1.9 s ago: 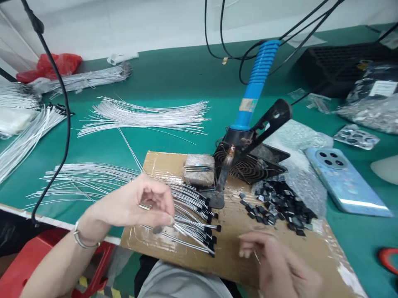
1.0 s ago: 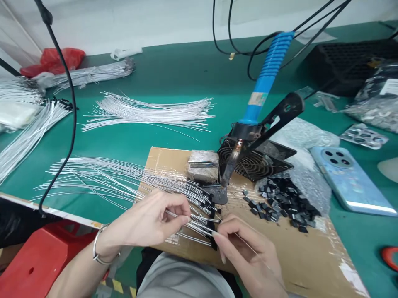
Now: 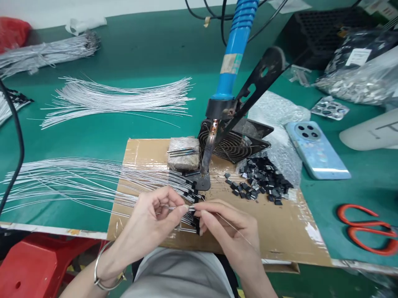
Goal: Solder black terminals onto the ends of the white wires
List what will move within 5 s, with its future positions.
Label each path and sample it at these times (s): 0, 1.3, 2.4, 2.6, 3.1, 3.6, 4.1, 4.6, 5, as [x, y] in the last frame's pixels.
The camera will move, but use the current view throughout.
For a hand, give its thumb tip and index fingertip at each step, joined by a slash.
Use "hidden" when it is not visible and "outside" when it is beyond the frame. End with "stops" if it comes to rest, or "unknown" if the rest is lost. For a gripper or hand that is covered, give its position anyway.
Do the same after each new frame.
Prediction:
left hand: [187, 205]/[182, 213] [189, 208]/[188, 216] [190, 210]/[187, 220] [191, 210]/[188, 220] [192, 210]/[188, 220] [193, 210]/[188, 220] [193, 211]/[188, 222] [194, 215]/[190, 225] [192, 211]/[189, 222]
right hand: [201, 211]/[194, 210] [203, 213]/[197, 209] [213, 209]/[199, 208] [216, 213]/[201, 209] [214, 213]/[201, 209] [210, 213]/[200, 209] [204, 214]/[199, 217] [205, 215]/[202, 220] [205, 212]/[200, 217]

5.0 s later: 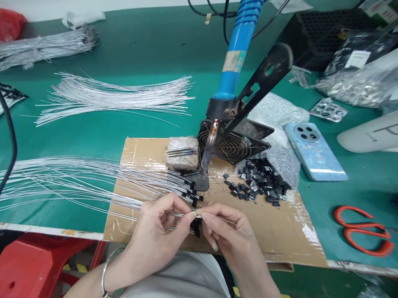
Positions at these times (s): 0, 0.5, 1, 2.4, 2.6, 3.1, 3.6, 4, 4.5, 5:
left hand: [190, 212]/[187, 224] [189, 212]/[189, 221] [191, 208]/[190, 218] [190, 206]/[190, 213] [189, 208]/[189, 215] [190, 212]/[192, 219] stops
right hand: [204, 213]/[198, 219] [206, 209]/[201, 216] [206, 210]/[201, 215] [204, 212]/[200, 208] [203, 213]/[200, 208] [204, 212]/[200, 215] stops

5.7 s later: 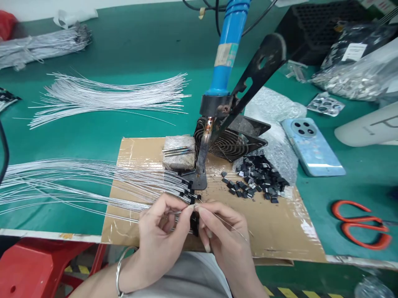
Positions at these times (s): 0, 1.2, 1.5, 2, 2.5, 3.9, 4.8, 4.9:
small black terminal: hidden hidden hidden hidden hidden [227, 172] [197, 205] [196, 205]
left hand: [188, 208]/[186, 217] [190, 209]/[187, 220] [189, 209]/[186, 220] [190, 207]/[189, 219] [188, 205]/[187, 214] [185, 204]/[188, 208] [189, 203]/[190, 212] [189, 204]/[190, 213]
right hand: [201, 211]/[196, 212] [201, 210]/[197, 215] [201, 210]/[198, 217] [200, 210]/[197, 216] [205, 210]/[196, 207] [226, 172]/[227, 174] [204, 199]/[197, 198] [203, 201]/[196, 199]

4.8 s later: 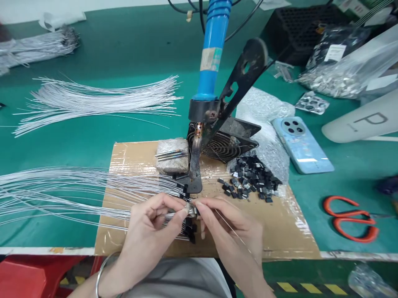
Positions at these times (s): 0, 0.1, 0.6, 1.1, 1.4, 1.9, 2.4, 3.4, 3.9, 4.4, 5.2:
pair of white wires: [117, 213] [117, 213] [117, 212] [119, 211] [119, 208] [123, 204] [123, 203] [122, 204] stops
small black terminal: [192, 211] [191, 211] [190, 209] [190, 203] [189, 199] [189, 187] [189, 181] stops
thin silver solder wire: [236, 235] [235, 235] [236, 243] [233, 234] [229, 230] [228, 220] [228, 214] stops
left hand: [183, 209]/[185, 218] [184, 210]/[185, 219] [185, 210]/[185, 221] [186, 205]/[186, 213] [185, 199]/[185, 206] [186, 188]/[186, 193] [185, 184]/[185, 187] stops
right hand: [199, 205]/[192, 204] [198, 206]/[191, 204] [197, 209]/[190, 203] [224, 209]/[217, 213] [216, 208]/[217, 226] [206, 197]/[213, 212] [207, 190]/[213, 206] [206, 191]/[212, 207] stops

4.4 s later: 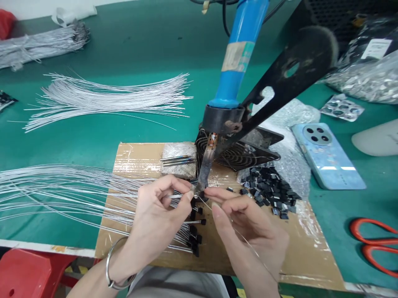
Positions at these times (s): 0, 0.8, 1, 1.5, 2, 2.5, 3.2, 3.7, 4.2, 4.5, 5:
right hand: [213, 205]/[220, 221] [212, 205]/[219, 221] [211, 205]/[218, 220] [212, 206]/[218, 220] [211, 207]/[216, 220] [210, 208]/[215, 220] [208, 208]/[212, 218] [208, 207]/[211, 217] stops

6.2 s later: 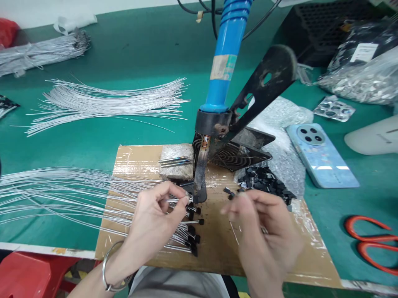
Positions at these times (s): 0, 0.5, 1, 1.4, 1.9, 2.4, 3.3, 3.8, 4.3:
thin silver solder wire: [236, 236] hidden hidden hidden [237, 266] [248, 269] [235, 242] [219, 262] [241, 243]
pair of white wires: hidden hidden [123, 114] [110, 105] [133, 189] [123, 199] [114, 221] stops
left hand: [184, 198]/[184, 203] [139, 156]/[144, 144] [140, 118]/[140, 110] [108, 105]/[115, 107] [114, 193]/[128, 192] [119, 204]/[133, 203] [181, 228]/[180, 235] [182, 230]/[181, 240] [184, 226]/[182, 236]
right hand: [238, 196]/[238, 200] [349, 225]/[298, 212] [317, 212]/[294, 213] [308, 209]/[287, 211] [212, 261]/[205, 255] [206, 238]/[212, 256] [238, 224]/[201, 234] [193, 232]/[195, 253] [216, 220]/[205, 228]

